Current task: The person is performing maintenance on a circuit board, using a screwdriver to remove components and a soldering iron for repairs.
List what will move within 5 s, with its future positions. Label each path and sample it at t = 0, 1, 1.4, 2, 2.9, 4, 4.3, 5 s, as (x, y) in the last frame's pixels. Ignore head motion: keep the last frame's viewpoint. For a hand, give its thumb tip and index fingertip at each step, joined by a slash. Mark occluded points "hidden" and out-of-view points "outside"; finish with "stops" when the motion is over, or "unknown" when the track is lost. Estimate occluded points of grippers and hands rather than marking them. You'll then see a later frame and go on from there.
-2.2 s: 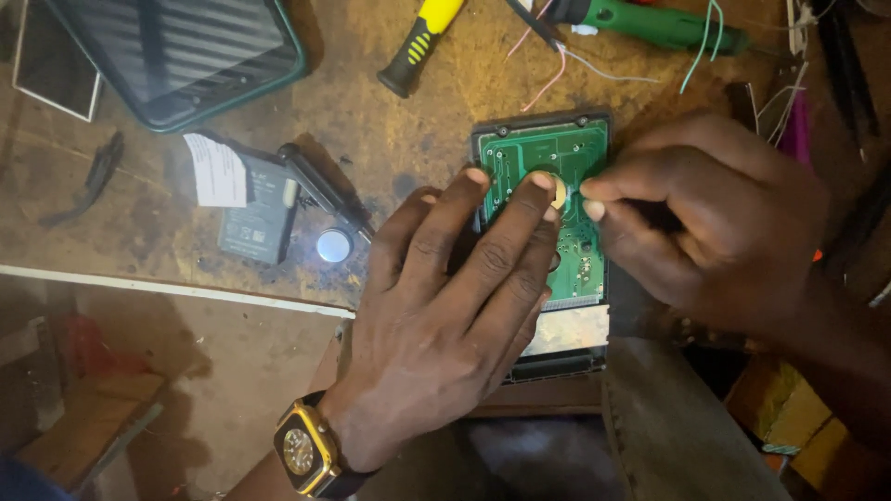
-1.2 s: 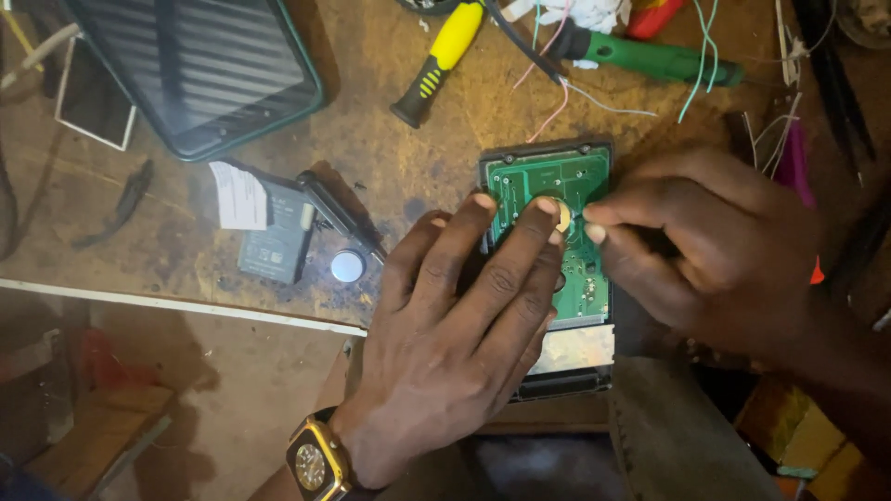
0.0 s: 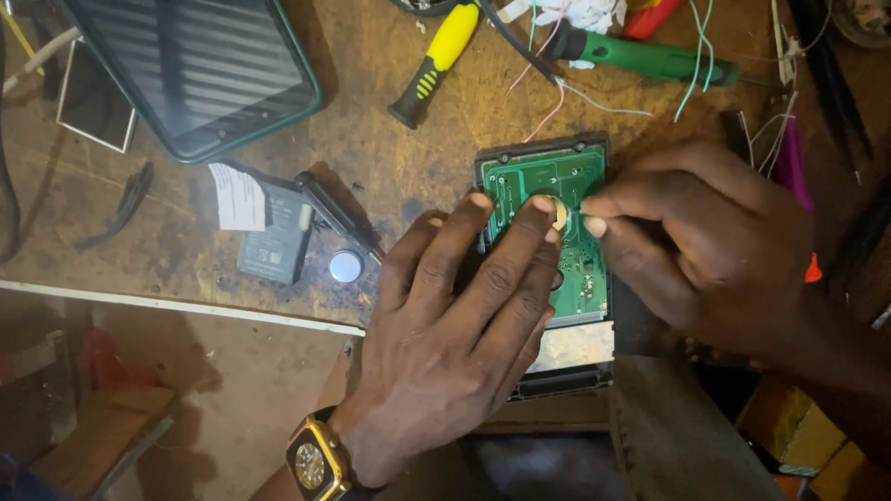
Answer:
green circuit board in black casing: (557, 269) (555, 270) (556, 274) (548, 274) (563, 253) (609, 221) stops
small thin metal blade: (579, 214) (577, 214) (578, 218) (611, 201) (611, 223) (567, 266) stops
left hand: (546, 300)/(553, 238) (546, 301)/(552, 240) (550, 301)/(554, 243) (488, 329)/(493, 292) (523, 312)/(504, 297) (561, 323)/(512, 303) (558, 327)/(511, 302) (556, 328)/(511, 298)
right hand: (600, 211)/(586, 203) (597, 205)/(587, 201) (603, 207)/(590, 204) (627, 204)/(625, 188) (634, 220)/(619, 213) (595, 282)/(576, 274) stops

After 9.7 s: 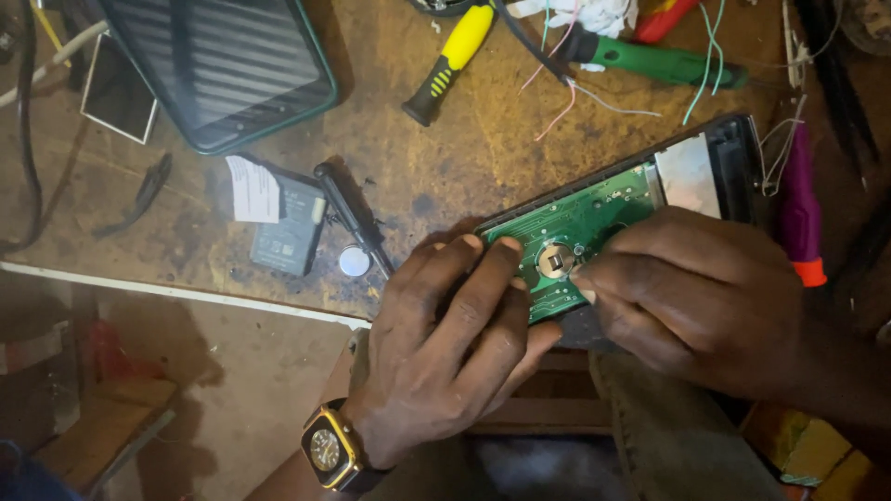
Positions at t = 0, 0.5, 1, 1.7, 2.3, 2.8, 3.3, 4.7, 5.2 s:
green circuit board in black casing: (615, 218) (614, 220) (616, 222) (611, 225) (598, 234) (579, 242) (606, 236) (592, 226) (592, 226)
small thin metal blade: (569, 263) (568, 266) (566, 284) (648, 165) hidden hidden hidden hidden hidden
left hand: (561, 331)/(517, 297) (560, 327)/(518, 295) (562, 323)/(518, 292) (561, 329)/(519, 296) (562, 330)/(520, 302) (553, 336)/(523, 299) (541, 340)/(520, 293) (572, 386)/(564, 357) (594, 459)/(587, 423)
right hand: (600, 285)/(580, 273) (597, 291)/(580, 272) (621, 330)/(597, 318) (692, 210)/(664, 160) (621, 236)/(604, 208) (581, 286)/(575, 209) (663, 214)/(647, 187) outside/(807, 500) outside

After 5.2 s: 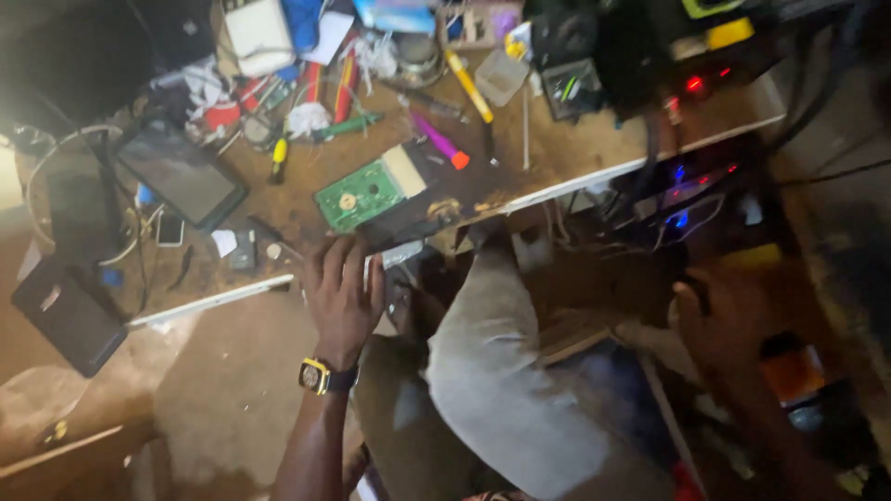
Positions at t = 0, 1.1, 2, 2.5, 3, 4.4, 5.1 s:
black soldering iron: hidden hidden (435, 239) (368, 273) (375, 269) (314, 277) (311, 274)
left hand: (374, 256)/(365, 244) (424, 284)/(421, 271) (432, 300)/(446, 274) (388, 276)/(397, 271) (398, 282)/(401, 274) (335, 271)/(339, 270) (335, 270)/(339, 271)

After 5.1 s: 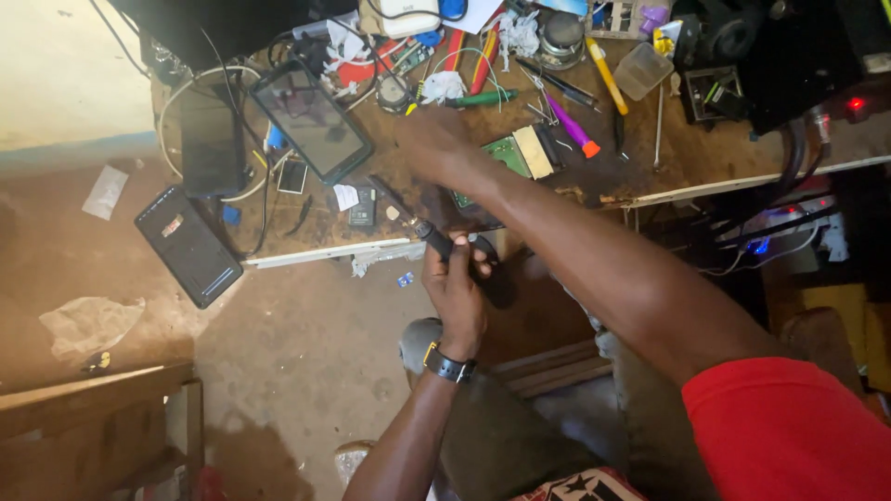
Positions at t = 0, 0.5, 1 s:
black soldering iron: (436, 239) (430, 240) (405, 244)
left hand: (460, 239)/(463, 240) (455, 239)/(458, 242) (424, 237)/(432, 242)
right hand: (425, 141)/(424, 159) (415, 110)/(438, 127) (451, 227)/(463, 232)

